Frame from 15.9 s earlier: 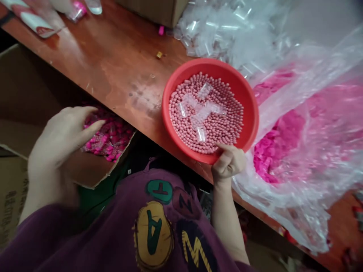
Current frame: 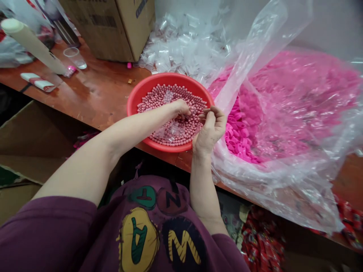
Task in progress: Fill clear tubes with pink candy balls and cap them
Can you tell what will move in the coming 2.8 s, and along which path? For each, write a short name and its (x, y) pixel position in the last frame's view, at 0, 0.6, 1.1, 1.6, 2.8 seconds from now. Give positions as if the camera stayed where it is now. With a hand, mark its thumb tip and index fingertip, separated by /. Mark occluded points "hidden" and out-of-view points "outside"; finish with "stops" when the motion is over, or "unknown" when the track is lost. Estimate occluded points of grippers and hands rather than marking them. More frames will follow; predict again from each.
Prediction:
clear plastic tube: (184, 116) (180, 117) (174, 114) (170, 114) (175, 115)
pink cap: hidden hidden hidden (233, 135) (180, 108)
left hand: (198, 109)/(195, 110) (178, 118)/(179, 111) (173, 113)/(171, 111) (172, 114)/(171, 112) (175, 115)/(175, 111)
right hand: (211, 113)/(209, 105) (193, 111)/(189, 104) (223, 114)/(222, 107) (226, 135)/(231, 130) (183, 110)/(180, 109)

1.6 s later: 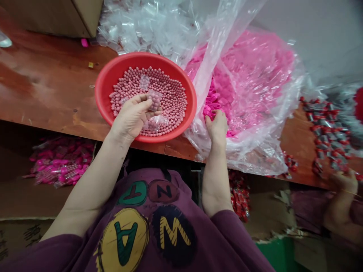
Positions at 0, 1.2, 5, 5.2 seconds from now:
pink cap: (212, 115) (163, 93) (153, 94) (153, 96)
right hand: (207, 116)/(210, 110) (167, 95)/(163, 94) (147, 113)/(152, 87) (146, 111)/(151, 87)

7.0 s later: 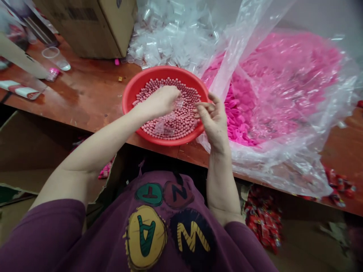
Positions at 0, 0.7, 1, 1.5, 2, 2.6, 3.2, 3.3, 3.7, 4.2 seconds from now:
clear plastic tube: (178, 103) (189, 109) (180, 110) (173, 114) (173, 118) (173, 118) (173, 112) (173, 111) (171, 113) (167, 113)
pink cap: hidden hidden (227, 122) (205, 103) (179, 111) (180, 111) (183, 99) (174, 101) (170, 103) (166, 104)
left hand: (173, 104)/(178, 105) (189, 116)/(190, 113) (184, 113)/(185, 111) (175, 111)/(176, 109) (176, 111)/(176, 114) (175, 112)/(176, 117) (171, 107)/(173, 106) (172, 107)/(174, 105) (172, 108)/(173, 108) (170, 106)/(170, 105)
right hand: (197, 106)/(203, 95) (229, 129)/(227, 125) (224, 122)/(224, 120) (203, 102)/(211, 104) (180, 111)/(179, 112) (182, 111)/(180, 112) (186, 99)/(182, 97) (179, 100)/(175, 99) (175, 101)/(170, 105) (176, 112)/(165, 104)

